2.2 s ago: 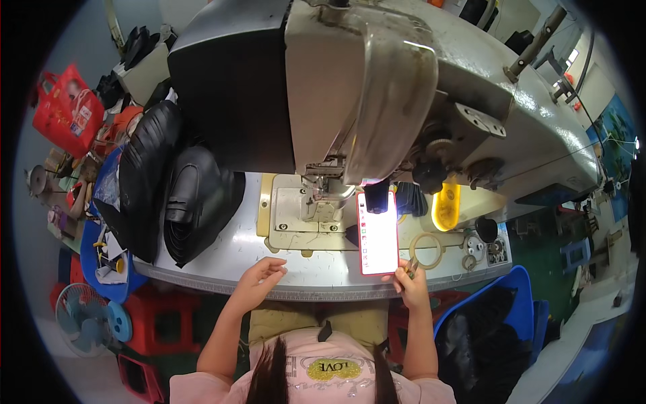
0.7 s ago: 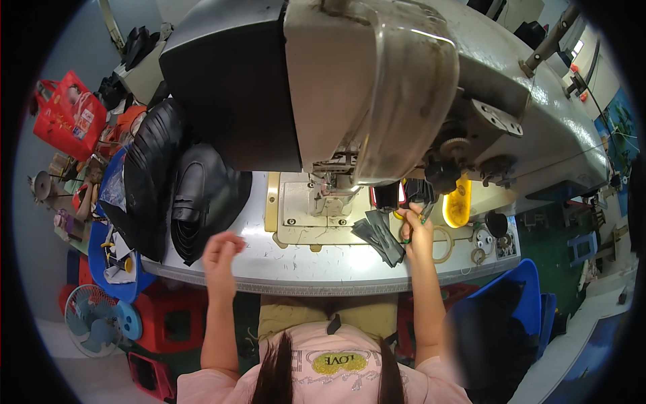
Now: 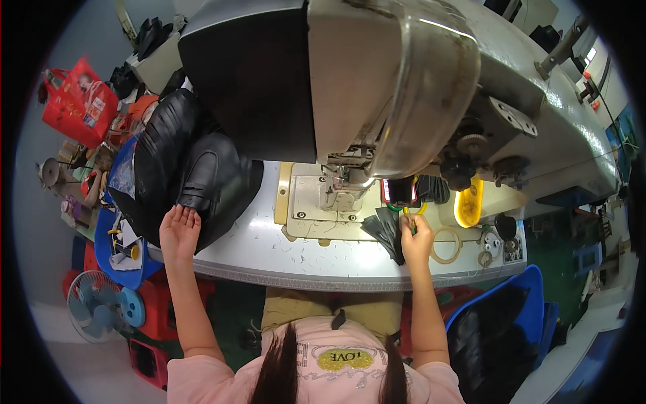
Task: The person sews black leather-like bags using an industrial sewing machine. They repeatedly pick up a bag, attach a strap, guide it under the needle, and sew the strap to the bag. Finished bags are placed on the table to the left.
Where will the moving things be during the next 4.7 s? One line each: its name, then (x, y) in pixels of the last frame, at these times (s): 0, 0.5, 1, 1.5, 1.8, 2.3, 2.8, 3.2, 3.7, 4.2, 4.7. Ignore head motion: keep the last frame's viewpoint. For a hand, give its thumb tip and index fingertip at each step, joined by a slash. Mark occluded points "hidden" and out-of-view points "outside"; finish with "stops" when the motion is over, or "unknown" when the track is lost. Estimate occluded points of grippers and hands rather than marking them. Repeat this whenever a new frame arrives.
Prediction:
small thread snips: (412, 224) (413, 241) (412, 226) (406, 234) (400, 231) (406, 225) (409, 225) (425, 230) (347, 269) (349, 266) (377, 230)
black leather shoe upper with strap: (215, 184) (208, 211) (213, 186) (215, 189) (216, 179) stops
black leather shoe upper: (138, 214) (138, 214) (138, 214) (138, 214) (138, 214) (138, 214) (146, 206) (132, 226) (288, 239) (299, 235) (305, 231)
black slotted leather strap: hidden hidden hidden hidden hidden hidden hidden hidden (322, 279) (324, 281) (304, 283)
left hand: (174, 207)/(181, 203) (167, 233)/(177, 219) (173, 206)/(184, 193) (179, 214)/(187, 200) (182, 195)/(190, 186) (144, 248)/(148, 241) (134, 215)/(141, 215) (123, 255)/(126, 234) (292, 252)/(306, 250) (316, 258)/(318, 252) (321, 258)/(325, 248)
right hand: (405, 220)/(408, 221) (403, 236)/(408, 238) (403, 222)/(408, 223) (398, 230)/(402, 231) (391, 231)/(400, 225) (394, 229)/(403, 227) (401, 222)/(405, 228) (412, 224)/(411, 226) (327, 265)/(327, 271) (328, 262)/(327, 270) (347, 257)/(350, 230)

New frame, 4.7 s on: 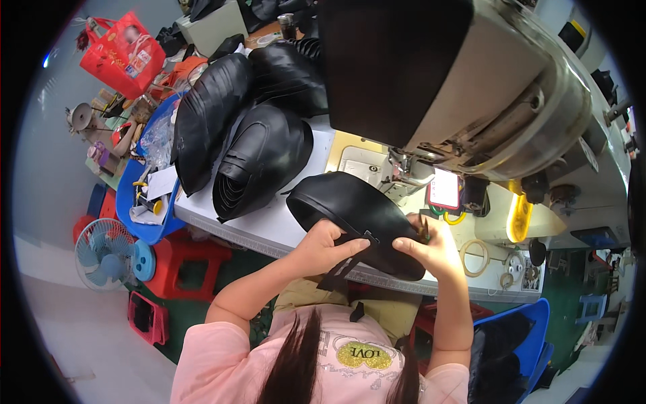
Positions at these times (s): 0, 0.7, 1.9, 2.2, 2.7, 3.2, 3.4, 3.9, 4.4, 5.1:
small thread snips: (424, 229) (418, 221) (441, 208) (440, 209) hidden hidden hidden hidden hidden hidden
black leather shoe upper: (358, 216) (367, 201) (376, 219) (376, 218) (385, 207) (383, 208) (387, 209) (384, 209) (382, 215) (383, 219)
black slotted leather strap: (341, 269) (350, 220) (354, 179) (356, 179) (356, 164) (352, 167) (357, 166) (353, 167) (356, 174) (360, 179)
left hand: (365, 246)/(370, 237) (366, 224)/(368, 214) (401, 173)/(404, 161) (394, 177)/(401, 164) (398, 157)/(406, 144) (398, 162)/(406, 148) (402, 163)/(410, 150) (399, 163)/(409, 149) (398, 163)/(408, 148) (394, 174)/(405, 160)
right hand: (391, 250)/(397, 224) (378, 231)/(383, 209) (417, 195)/(426, 183) (415, 196)/(427, 184) (468, 235)/(465, 240) unknown

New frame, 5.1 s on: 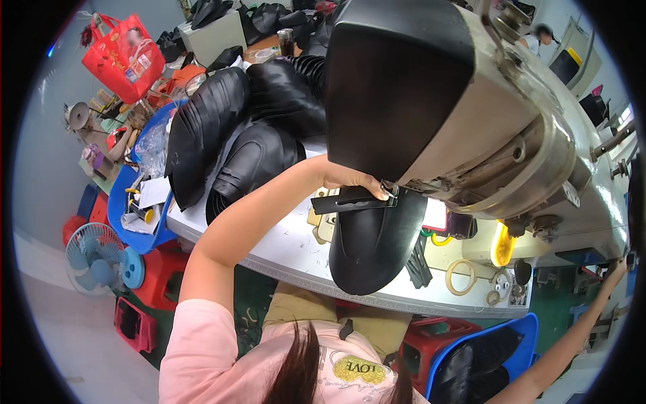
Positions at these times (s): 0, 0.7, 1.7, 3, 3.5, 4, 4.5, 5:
small thread snips: hidden hidden (425, 277) (390, 276) (406, 274) stops
black leather shoe upper: (371, 240) (393, 237) (354, 242) (340, 233) (357, 247) stops
black slotted leather strap: (348, 202) (350, 217) (334, 280) (334, 271) (341, 276) (347, 274) (360, 277) (363, 277)
left hand: (382, 197)/(392, 184) (379, 193)/(386, 177) (316, 253)/(323, 238) (336, 275)/(340, 258) (337, 276)/(346, 263) (341, 304)/(352, 294) (347, 293)/(358, 285) (347, 292)/(359, 284)
right hand: (613, 249)/(615, 248) (538, 275)/(538, 269) (403, 273)/(411, 260) (365, 275)/(372, 277) (369, 287)/(371, 257) (372, 280)/(376, 257) stops

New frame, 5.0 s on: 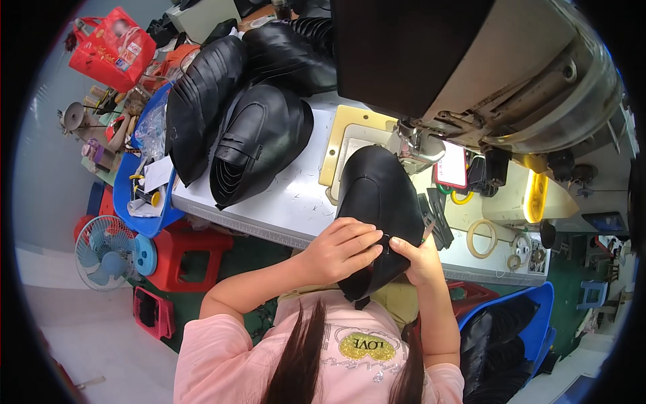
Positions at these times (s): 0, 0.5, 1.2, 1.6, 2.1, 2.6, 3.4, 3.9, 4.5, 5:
small thread snips: (428, 231) (427, 231) (439, 230) (447, 227) (435, 199) (451, 190) (453, 183) hidden hidden hidden
black leather shoe upper: (378, 210) (378, 213) (376, 224) (382, 218) (382, 187) (409, 191) (406, 189) (410, 183) stops
black slotted leather strap: (382, 239) (381, 240) (370, 257) (375, 249) hidden hidden hidden hidden hidden hidden
left hand: (364, 256)/(377, 247) (366, 257)/(376, 247) (327, 239)/(354, 218) (336, 229)/(345, 202) (371, 231)/(379, 224) (389, 163)/(400, 157) (395, 157)/(400, 153) (388, 143)/(396, 140) (384, 140)/(393, 139) (388, 141)/(399, 139)
right hand: (392, 241)/(394, 219) (391, 243)/(394, 220) (411, 255)/(404, 216) (411, 254)/(412, 212) (392, 218)/(394, 189) (422, 187)/(425, 183) (430, 177)/(444, 181) (472, 204)/(478, 199) unknown

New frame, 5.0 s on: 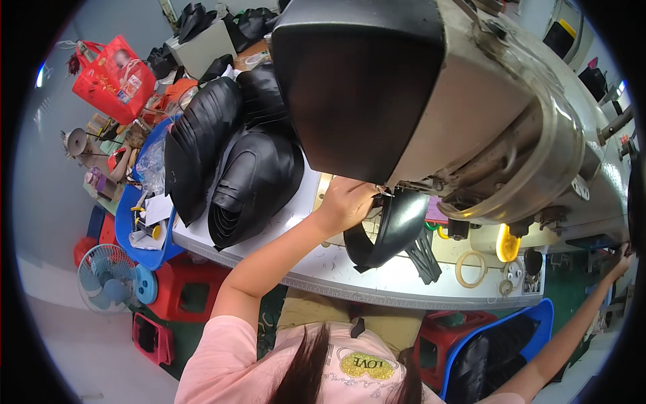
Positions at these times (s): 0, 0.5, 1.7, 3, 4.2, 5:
small thread snips: hidden hidden hidden (346, 245) (441, 222) hidden
black leather shoe upper: (394, 228) (396, 227) (392, 229) (321, 270) (255, 180) (257, 180)
black slotted leather strap: hidden hidden hidden (271, 240) (228, 191) (225, 193)
left hand: (370, 188)/(380, 187) (370, 188)/(378, 186) (372, 198)/(376, 197) (320, 252)/(322, 238) (216, 215)/(218, 200) (314, 257)/(320, 254)
right hand: (624, 243)/(621, 243) (530, 266)/(527, 256) (628, 247)/(629, 238) (347, 251)/(358, 245) (426, 222)/(454, 209) (421, 216)/(448, 198)

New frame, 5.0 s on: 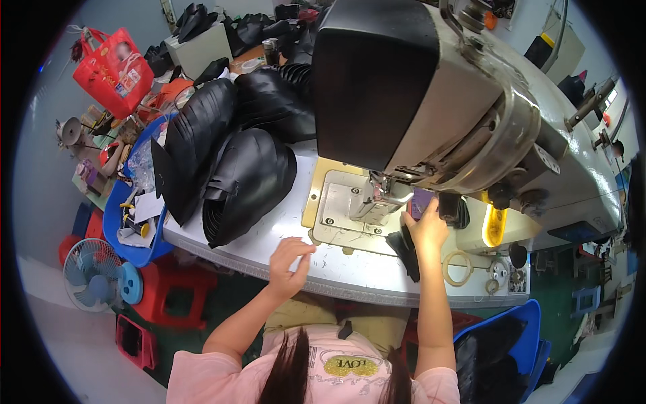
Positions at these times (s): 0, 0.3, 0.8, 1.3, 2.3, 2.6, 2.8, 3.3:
small thread snips: hidden hidden (425, 217) (417, 261) (416, 250) (443, 236) (455, 256) (377, 273)
black leather shoe upper: (173, 184) (173, 184) (173, 184) (174, 180) (263, 229) (350, 241) (327, 231) (348, 235)
black slotted leather strap: hidden hidden hidden hidden (407, 240) (424, 243) (434, 257) (353, 283)
left hand: (307, 253)/(313, 249) (331, 265)/(337, 261) (260, 257)/(266, 254) (153, 204)/(161, 203) (195, 226)/(219, 209) (315, 246)/(324, 238) (318, 247)/(327, 247) (347, 255)/(354, 254)
right hand: (408, 218)/(434, 201) (412, 212)/(438, 201) (410, 220)/(443, 207) (411, 259)/(416, 254) (403, 249)/(409, 245) (431, 235)/(430, 240) (438, 244)/(434, 250) (359, 268)/(357, 278)

